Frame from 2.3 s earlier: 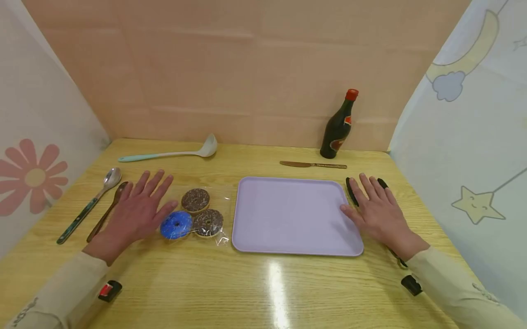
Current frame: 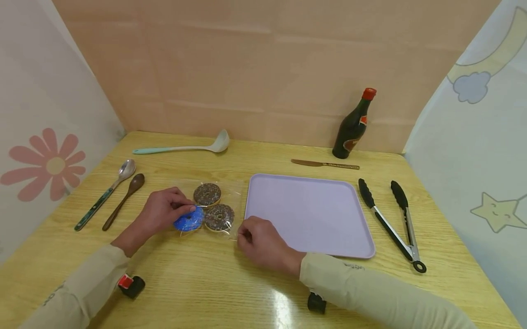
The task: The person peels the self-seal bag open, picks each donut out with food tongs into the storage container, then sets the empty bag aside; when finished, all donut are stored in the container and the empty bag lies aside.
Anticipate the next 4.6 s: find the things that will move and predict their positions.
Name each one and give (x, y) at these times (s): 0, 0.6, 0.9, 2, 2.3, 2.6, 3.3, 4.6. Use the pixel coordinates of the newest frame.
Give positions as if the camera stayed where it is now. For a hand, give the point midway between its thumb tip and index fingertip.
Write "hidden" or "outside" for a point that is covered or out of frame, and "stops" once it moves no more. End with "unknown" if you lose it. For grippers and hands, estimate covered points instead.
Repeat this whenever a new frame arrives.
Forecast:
right hand: (242, 242) (251, 240) (245, 236) (254, 229) (255, 227) (245, 218) (255, 213) (250, 197)

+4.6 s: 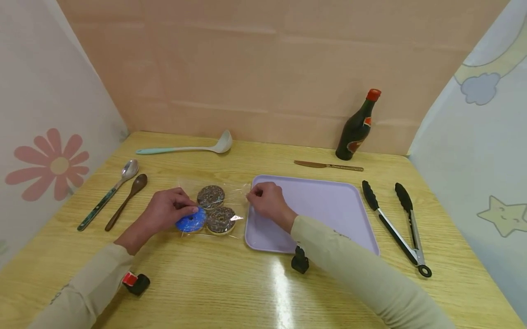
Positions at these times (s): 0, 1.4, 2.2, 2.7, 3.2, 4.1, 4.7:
left hand: (198, 212) (198, 212) (196, 209) (193, 206) (189, 202) stops
right hand: (252, 198) (257, 191) (250, 208) (252, 214) (251, 213) (250, 216) (273, 216)

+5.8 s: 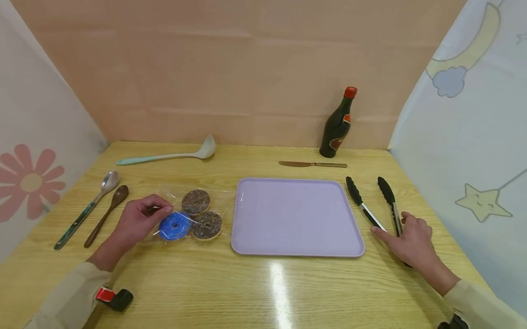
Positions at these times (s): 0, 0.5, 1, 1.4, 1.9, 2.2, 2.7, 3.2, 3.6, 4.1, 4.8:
chocolate sprinkled donut: (207, 226) (207, 226) (207, 226) (207, 226) (207, 226) (207, 226) (207, 226) (207, 226) (207, 226) (206, 228) (219, 214)
black-tipped metal tongs: (382, 218) (382, 218) (369, 212) (333, 219) (284, 229) (275, 228) (269, 225) (263, 223) (259, 221) (258, 223) (274, 218)
right hand: (397, 223) (392, 223) (380, 219) (345, 226) (300, 234) (289, 232) (284, 227) (278, 223) (274, 220) (274, 224) (289, 221)

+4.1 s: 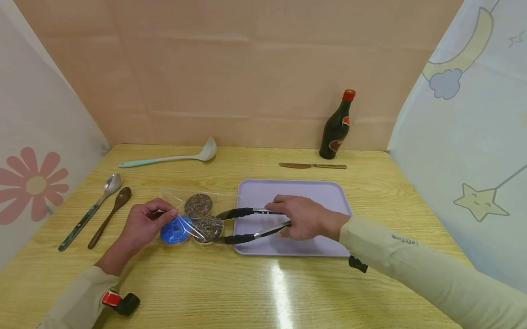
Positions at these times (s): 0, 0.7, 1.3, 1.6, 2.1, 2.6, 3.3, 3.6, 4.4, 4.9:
chocolate sprinkled donut: (207, 229) (220, 215) (247, 208) (259, 204) (269, 197) stops
black-tipped metal tongs: (259, 223) (275, 218) (300, 217) (311, 214) (316, 209) (315, 210) (305, 213) (290, 223) (262, 222) (248, 218)
right hand: (275, 224) (290, 221) (315, 222) (327, 219) (332, 215) (331, 216) (320, 220) (303, 231) (275, 225) (261, 223)

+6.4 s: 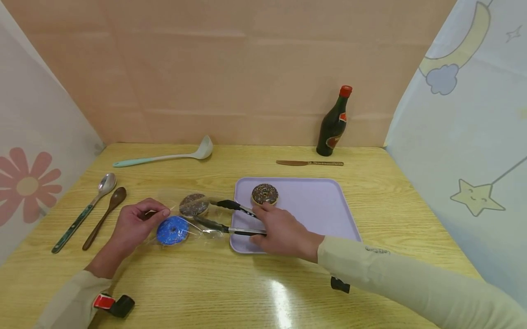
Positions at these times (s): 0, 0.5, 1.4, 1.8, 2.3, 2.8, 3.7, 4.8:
chocolate sprinkled donut: (194, 205) (203, 211) (264, 211) (290, 198) (298, 195) stops
black-tipped metal tongs: (241, 220) (255, 227) (316, 239) (335, 230) (341, 224) (340, 224) (334, 220) (265, 233)
right hand: (253, 225) (270, 235) (331, 250) (355, 242) (359, 236) (358, 235) (351, 230) (280, 241)

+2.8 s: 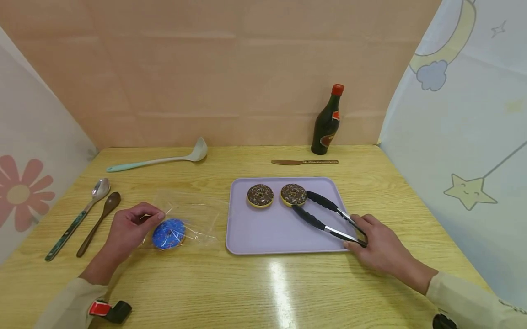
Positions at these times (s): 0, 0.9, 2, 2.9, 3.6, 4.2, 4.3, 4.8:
black-tipped metal tongs: (336, 222) (330, 218) (261, 233) (233, 228) (229, 229) (224, 231) stops
right hand: (354, 232) (346, 228) (276, 241) (246, 231) (243, 231) (238, 232) stops

